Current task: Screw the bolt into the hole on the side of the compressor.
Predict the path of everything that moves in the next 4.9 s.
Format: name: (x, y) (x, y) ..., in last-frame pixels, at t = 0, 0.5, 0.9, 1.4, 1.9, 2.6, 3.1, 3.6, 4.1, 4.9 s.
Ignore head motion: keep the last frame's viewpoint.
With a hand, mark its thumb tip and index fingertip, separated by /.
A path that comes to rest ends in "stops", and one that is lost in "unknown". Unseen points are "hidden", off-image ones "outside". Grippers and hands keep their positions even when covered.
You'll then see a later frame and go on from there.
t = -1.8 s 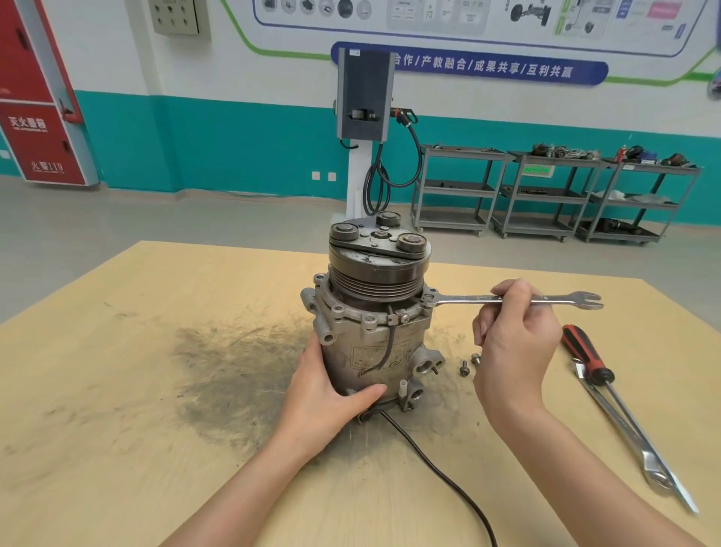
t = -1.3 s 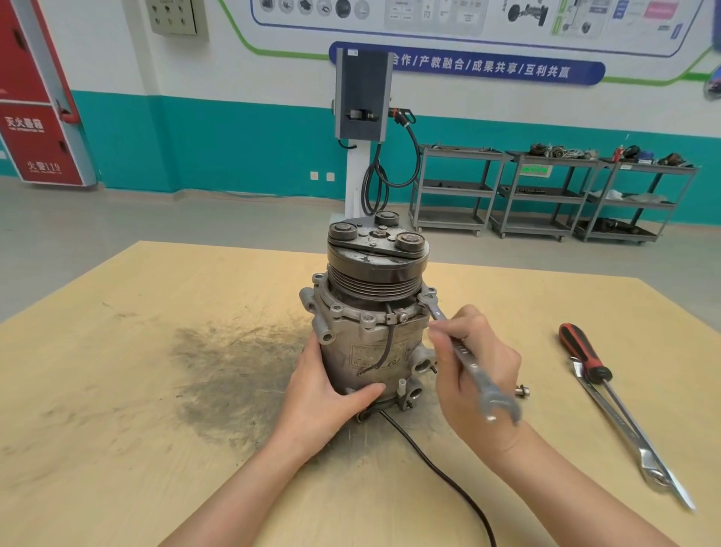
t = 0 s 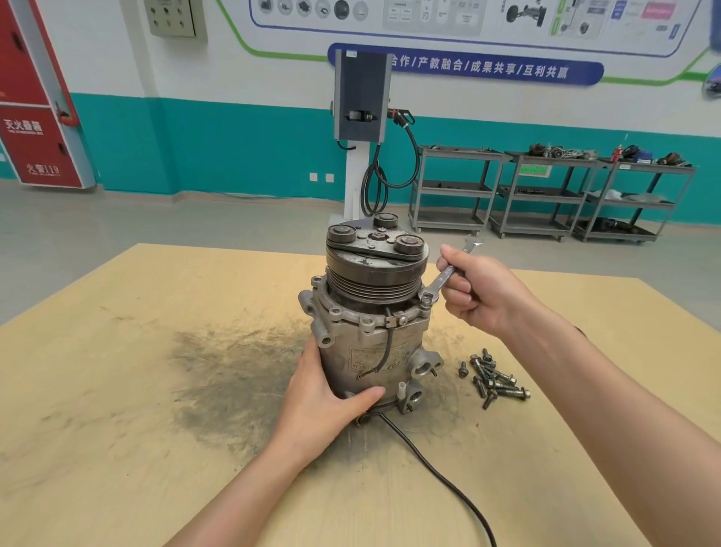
silver open-end wrench: (448, 272) (476, 289) (486, 343) (381, 373) (551, 364) (560, 445) (574, 447) stops
metal compressor with pulley: (371, 323) (370, 322) (370, 322) (369, 320) (371, 324) (368, 323) (369, 323) (372, 327) (388, 333) (388, 340)
black compressor cable: (439, 476) (439, 476) (439, 476) (439, 476) (439, 476) (439, 476) (453, 486) (462, 365) (505, 357) (505, 357)
left hand: (384, 391)/(340, 334) (384, 392)/(343, 332) (385, 391)/(344, 333) (374, 397)/(332, 345) (384, 390)/(342, 333) (380, 386)/(341, 309) (380, 381)/(341, 310) (393, 386)/(346, 329) (423, 410)/(354, 356) (406, 417)/(378, 345)
right hand: (441, 247)/(440, 267) (474, 276)/(452, 283) (455, 306)/(437, 321) (379, 327)/(402, 343) (528, 352)/(521, 359) (621, 494)/(566, 434) (458, 495)/(474, 497) (493, 342)/(473, 336) (461, 282)/(413, 302) (455, 256)/(418, 277)

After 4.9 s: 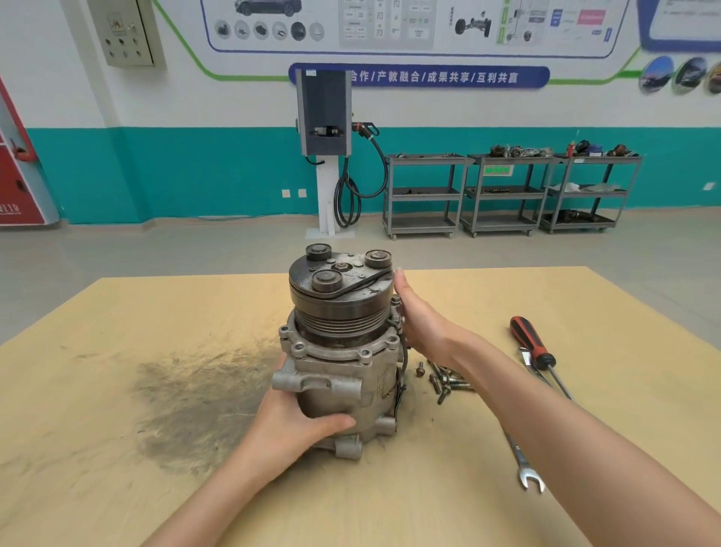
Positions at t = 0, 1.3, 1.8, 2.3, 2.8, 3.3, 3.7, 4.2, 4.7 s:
metal compressor with pulley: (341, 350) (344, 354) (347, 352) (356, 346) stops
steel hex bolt: hidden (443, 395) (441, 323) (414, 315) (402, 318) (409, 316) stops
left hand: (360, 421)/(331, 356) (364, 424)/(332, 356) (366, 421)/(326, 353) (384, 413)/(320, 337) (386, 415)/(318, 337) (385, 416)/(317, 336) (386, 414)/(318, 338) (385, 412)/(318, 341) (384, 413)/(320, 345)
right hand: (396, 266)/(371, 287) (441, 393)/(434, 386) (442, 321)/(440, 316) (408, 303)/(413, 311) (395, 312)/(403, 310) (406, 319)/(401, 306) (403, 310)/(414, 311) (406, 311)/(404, 311) (407, 310)/(402, 303)

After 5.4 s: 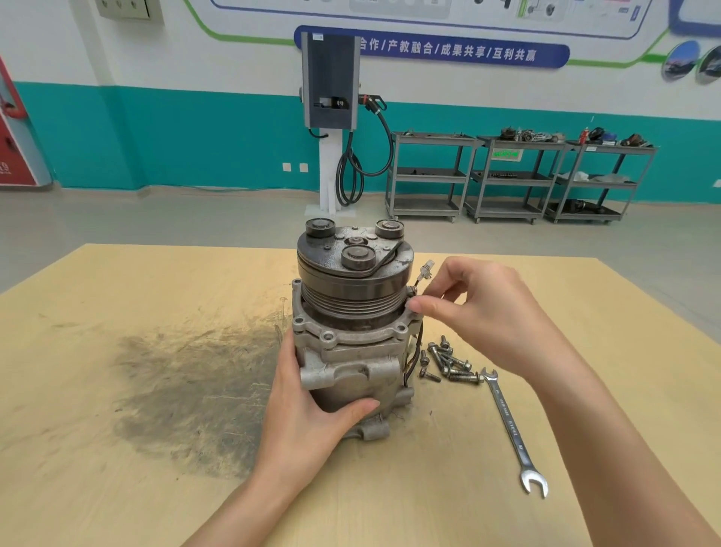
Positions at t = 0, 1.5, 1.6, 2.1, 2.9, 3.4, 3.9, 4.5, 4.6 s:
right hand: (403, 301)/(425, 304) (411, 308)/(411, 300) (403, 307)/(413, 305) (407, 300)/(405, 288) (397, 303)/(415, 307) (397, 311)/(418, 301) (412, 313)/(410, 297) (411, 312)/(411, 307) (404, 309)/(419, 304)

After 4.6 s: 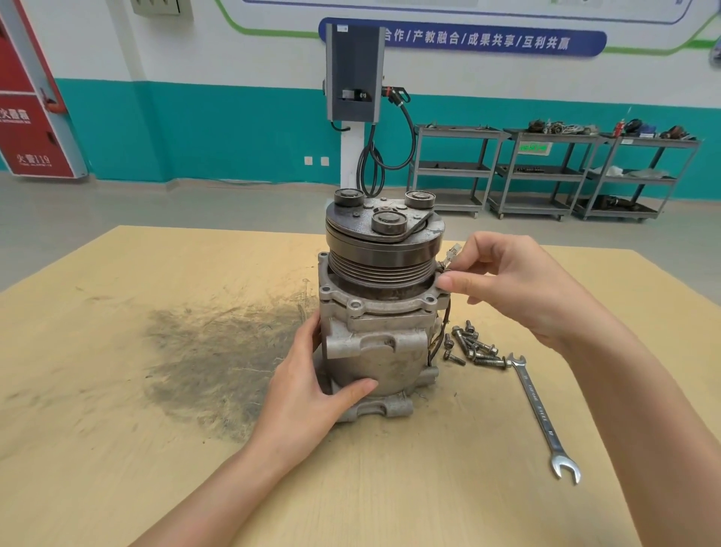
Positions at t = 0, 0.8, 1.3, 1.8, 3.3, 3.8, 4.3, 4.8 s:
right hand: (434, 281)/(448, 277) (433, 280)/(444, 275) (438, 282)/(443, 270) (442, 282)/(438, 270) (448, 280)/(447, 273) (434, 283)/(447, 277) (443, 285)/(446, 277) (481, 334)/(490, 335)

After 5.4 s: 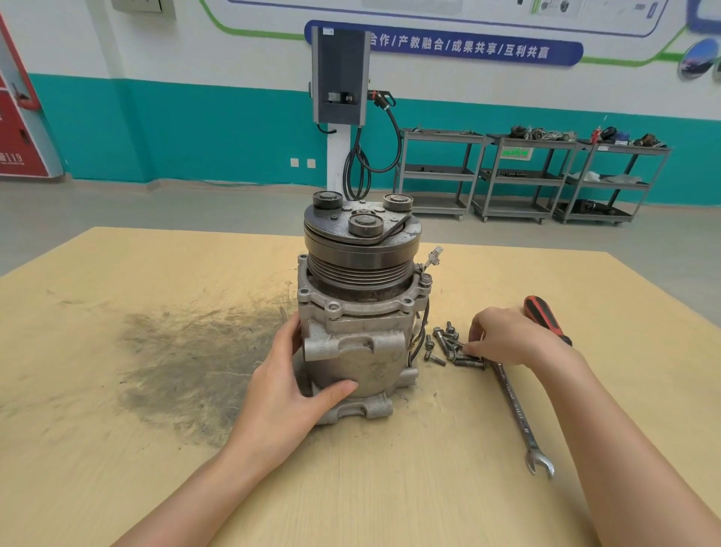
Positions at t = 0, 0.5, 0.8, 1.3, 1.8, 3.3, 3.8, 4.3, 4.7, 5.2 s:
steel hex bolt: hidden hidden (457, 336) (449, 264) (413, 288) (410, 292) stops
right hand: (462, 344)/(472, 343) (450, 324)/(460, 324) (451, 327)/(456, 329) (459, 271)/(458, 255) (408, 278)/(415, 273) (413, 288)/(412, 289) (403, 290)/(408, 296) (389, 291)/(409, 292) (395, 292)/(402, 292) (397, 292)/(404, 293)

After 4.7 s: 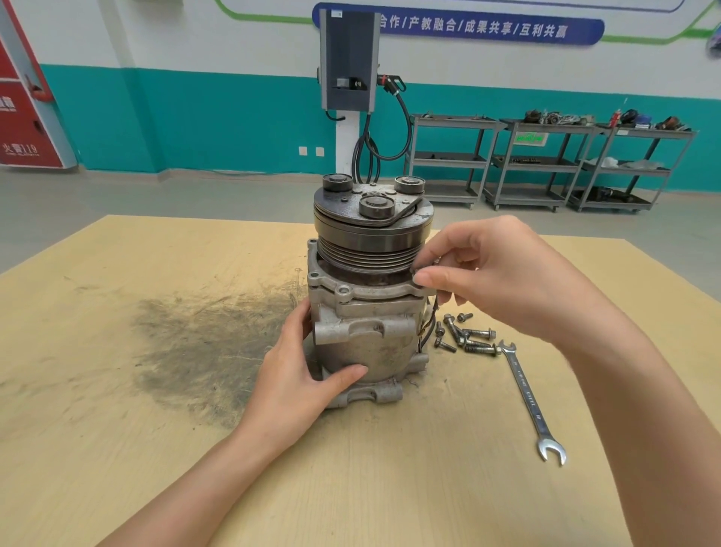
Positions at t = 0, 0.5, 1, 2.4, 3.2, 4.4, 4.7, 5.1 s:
right hand: (406, 274)/(413, 275) (407, 275)/(415, 276) (410, 275)/(415, 276) (393, 275)/(431, 277) (408, 280)/(417, 278) (387, 262)/(430, 274) (384, 267)/(443, 289) (404, 264)/(429, 281)

